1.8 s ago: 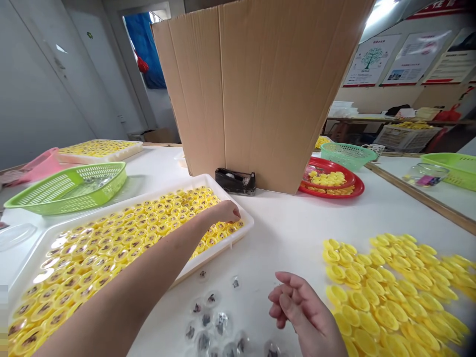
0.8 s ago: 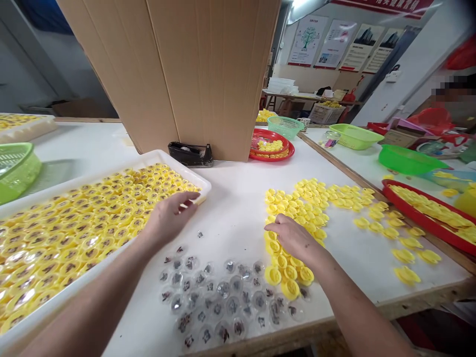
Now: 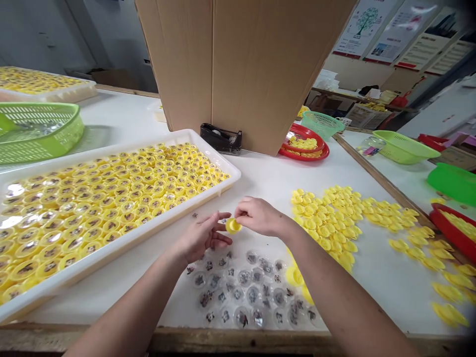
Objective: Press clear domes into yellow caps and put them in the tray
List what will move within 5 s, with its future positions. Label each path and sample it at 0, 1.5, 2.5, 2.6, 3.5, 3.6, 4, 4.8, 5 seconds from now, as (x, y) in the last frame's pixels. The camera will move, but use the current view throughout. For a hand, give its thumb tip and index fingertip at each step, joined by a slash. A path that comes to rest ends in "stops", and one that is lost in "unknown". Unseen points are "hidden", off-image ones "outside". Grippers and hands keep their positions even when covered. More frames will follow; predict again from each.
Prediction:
yellow plastic cap: (234, 225) (218, 215) (190, 198) (195, 201) (229, 222) stops
clear dome with picture: hidden hidden hidden hidden hidden (235, 215) (236, 225) stops
left hand: (222, 213)/(231, 217) (216, 214)/(218, 208) (187, 196)/(191, 190) (192, 198)/(196, 193) (226, 220)/(229, 214) (228, 221)/(230, 215) (230, 223)/(234, 217) (234, 224)/(235, 216) (234, 225)/(234, 215)
right hand: (241, 219)/(238, 224) (257, 218)/(256, 220) (207, 220)/(205, 214) (211, 220)/(209, 217) (239, 224)/(234, 220) (238, 226)/(237, 221) (236, 231)/(231, 217) stops

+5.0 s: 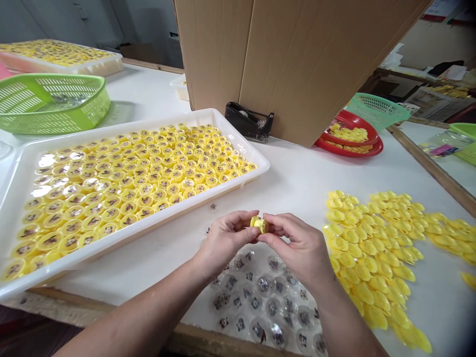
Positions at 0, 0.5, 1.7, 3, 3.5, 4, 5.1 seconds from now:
yellow plastic cap: (258, 225) (258, 226) (254, 221) (192, 125) hidden hidden hidden
clear dome with picture: (264, 226) (263, 227) (254, 225) hidden hidden hidden hidden
left hand: (262, 229)/(261, 215) (261, 229)/(260, 215) (261, 228)/(254, 222) (195, 124)/(192, 124) (192, 131)/(195, 127) (190, 130)/(191, 125) (241, 231)/(244, 232)

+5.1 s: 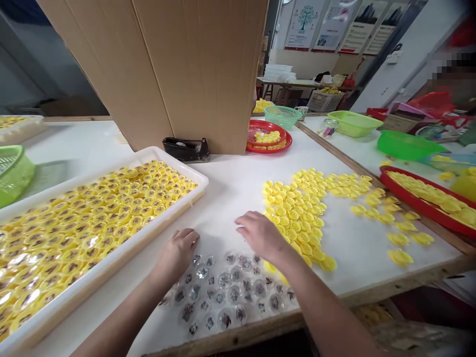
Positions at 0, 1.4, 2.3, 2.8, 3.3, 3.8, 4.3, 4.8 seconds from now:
yellow plastic cap: hidden (273, 261) (217, 247) (219, 245) stops
clear dome with picture: hidden (298, 248) (226, 239) (231, 245) stops
left hand: (195, 242)/(200, 242) (272, 267)/(273, 256) (222, 253)/(228, 238) (219, 249)/(221, 240) (222, 251)/(225, 239) (222, 246)/(227, 239) (217, 249)/(222, 235) (218, 250)/(219, 230)
right hand: (238, 228)/(235, 227) (299, 254)/(300, 241) (226, 241)/(223, 234) (226, 252)/(226, 241) (226, 252)/(224, 240) (228, 250)/(226, 232) (227, 248)/(220, 239) (226, 247)/(221, 238)

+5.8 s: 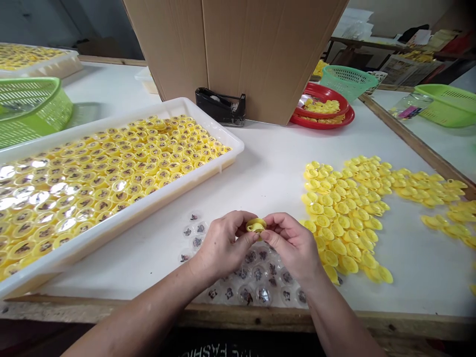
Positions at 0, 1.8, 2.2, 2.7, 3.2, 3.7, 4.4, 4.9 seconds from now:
yellow plastic cap: (256, 226) (209, 145) hidden hidden hidden hidden hidden hidden
yellow plastic cap: hidden hidden (317, 231) (303, 226) (252, 207) (243, 206) (238, 203) (237, 202)
left hand: (259, 233)/(258, 224) (210, 151)/(216, 148) (226, 145)/(227, 137) (248, 214)/(249, 209) (239, 205)/(240, 200) (238, 201)/(244, 199) (234, 197)/(238, 196) (232, 196)/(239, 195)
right hand: (262, 232)/(264, 227) (269, 221)/(266, 209) (344, 230)/(336, 230) (309, 222)/(310, 231) (253, 204)/(253, 205) (252, 201)/(252, 199) (264, 227)/(263, 230) (258, 232)/(260, 236)

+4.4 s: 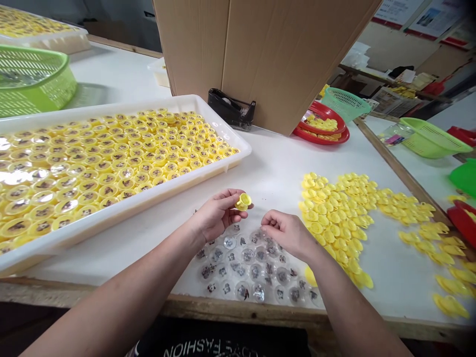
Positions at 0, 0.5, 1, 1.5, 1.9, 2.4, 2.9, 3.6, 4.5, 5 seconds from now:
yellow plastic cap: (243, 202) (243, 201) (251, 207) (252, 215) (253, 217) (256, 219) (255, 219) (255, 218) (258, 208) (254, 205)
clear dome with picture: hidden (256, 238) (259, 203) (259, 215) (261, 218) (262, 218) (262, 219) (261, 218) (262, 211) (253, 209)
left hand: (240, 196)/(244, 195) (239, 195)/(245, 194) (247, 201)/(255, 200) (251, 201)/(258, 215) (253, 201)/(262, 215) (258, 207)/(266, 213) (256, 205)/(265, 218) (257, 206)/(261, 216) (256, 209)/(265, 201) (258, 213)/(255, 203)
right hand: (264, 228)/(263, 230) (258, 232)/(259, 236) (266, 205)/(258, 201) (261, 221)/(251, 210) (262, 223)/(254, 213) (263, 223)/(256, 214) (263, 223)/(257, 214) (263, 222)/(257, 219) (263, 216)/(260, 207) (258, 214)/(260, 199)

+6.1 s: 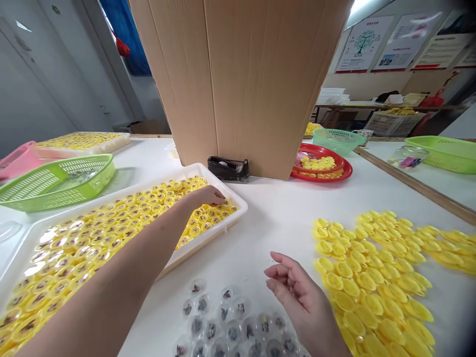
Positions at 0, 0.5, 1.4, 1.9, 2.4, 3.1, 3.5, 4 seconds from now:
yellow plastic cap: hidden hidden hidden (349, 353) (318, 303) (252, 293) (248, 297) (249, 301)
clear dome with picture: hidden hidden hidden hidden hidden (258, 291) (250, 298) (255, 303)
left hand: (227, 204)/(225, 202) (223, 196)/(221, 193) (262, 280)/(262, 273) (333, 344)/(345, 351) (313, 306)/(323, 300) (262, 305)/(257, 291) (255, 313)/(252, 293) (256, 319)/(258, 301)
right hand: (273, 281)/(272, 260) (272, 295)/(266, 302) (263, 308)/(254, 305) unknown

